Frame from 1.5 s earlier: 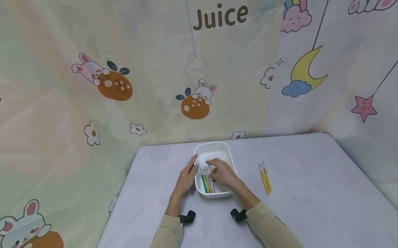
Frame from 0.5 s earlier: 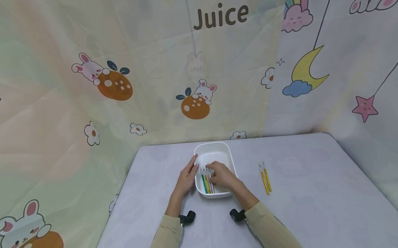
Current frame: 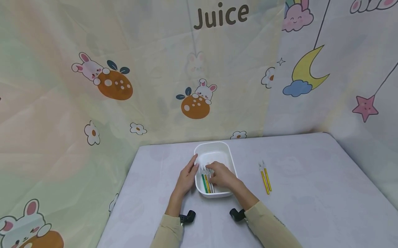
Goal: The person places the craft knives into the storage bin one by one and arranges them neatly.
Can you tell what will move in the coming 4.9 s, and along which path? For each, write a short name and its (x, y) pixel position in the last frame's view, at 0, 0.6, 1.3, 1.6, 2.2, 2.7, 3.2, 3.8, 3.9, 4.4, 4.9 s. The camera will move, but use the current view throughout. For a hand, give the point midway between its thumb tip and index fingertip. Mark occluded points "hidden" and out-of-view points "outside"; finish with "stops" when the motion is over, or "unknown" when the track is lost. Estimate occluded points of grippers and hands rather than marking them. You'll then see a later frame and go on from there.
right hand: (208, 175) (208, 176) (208, 176) (208, 176) (210, 167) (215, 162) (228, 155) (235, 154) (236, 154) (240, 154) (242, 154)

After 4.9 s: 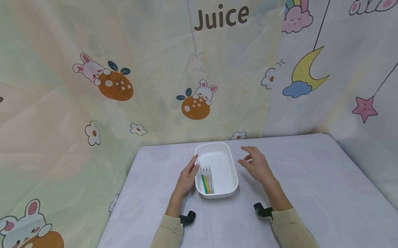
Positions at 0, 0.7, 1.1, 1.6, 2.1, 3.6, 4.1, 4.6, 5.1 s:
yellow craft knife: (264, 181) (264, 181) (264, 181) (264, 181) (264, 181) (261, 180) (259, 181) (258, 180) (255, 178)
right hand: (242, 155) (248, 154) (252, 155) (255, 156) (258, 160) (256, 166) (253, 170) stops

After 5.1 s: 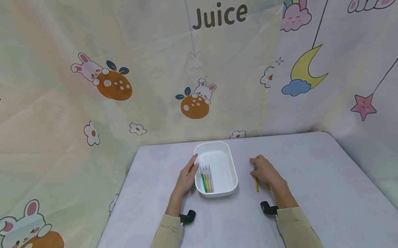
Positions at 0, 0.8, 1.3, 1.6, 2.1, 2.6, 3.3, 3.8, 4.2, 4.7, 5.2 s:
yellow craft knife: (255, 177) (254, 174) (252, 172) (251, 171) (249, 169) (248, 166) (233, 163) (229, 164) (227, 166) (223, 166) (218, 169)
right hand: (252, 168) (251, 165) (250, 161) (249, 160) (249, 158) (247, 157) (232, 153) (229, 155) (225, 155) (222, 156) (216, 159)

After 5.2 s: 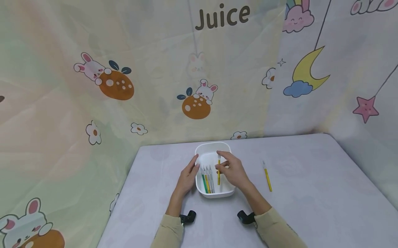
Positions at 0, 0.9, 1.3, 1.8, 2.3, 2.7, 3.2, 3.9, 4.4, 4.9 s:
yellow craft knife: (219, 169) (216, 171) (216, 174) (216, 176) stops
right hand: (217, 160) (213, 163) (213, 166) (213, 169) (213, 170) (213, 171) (213, 173) stops

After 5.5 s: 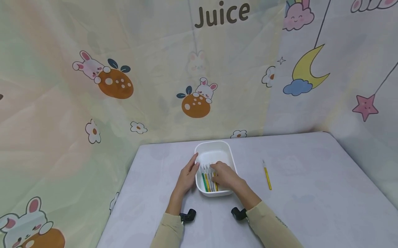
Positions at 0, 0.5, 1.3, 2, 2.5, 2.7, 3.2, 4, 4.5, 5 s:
right hand: (211, 174) (211, 170) (215, 161) (230, 153) (237, 151) (239, 151) (245, 150) (252, 151) (254, 152) (257, 154)

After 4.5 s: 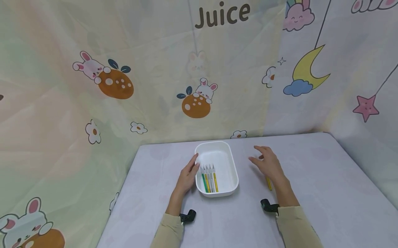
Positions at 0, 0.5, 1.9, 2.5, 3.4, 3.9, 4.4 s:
yellow craft knife: (269, 182) (269, 182) (269, 182) (267, 177) (264, 173) (263, 172) (261, 172)
right hand: (254, 153) (257, 154) (262, 159) (262, 163) (262, 163) (262, 162) (259, 160)

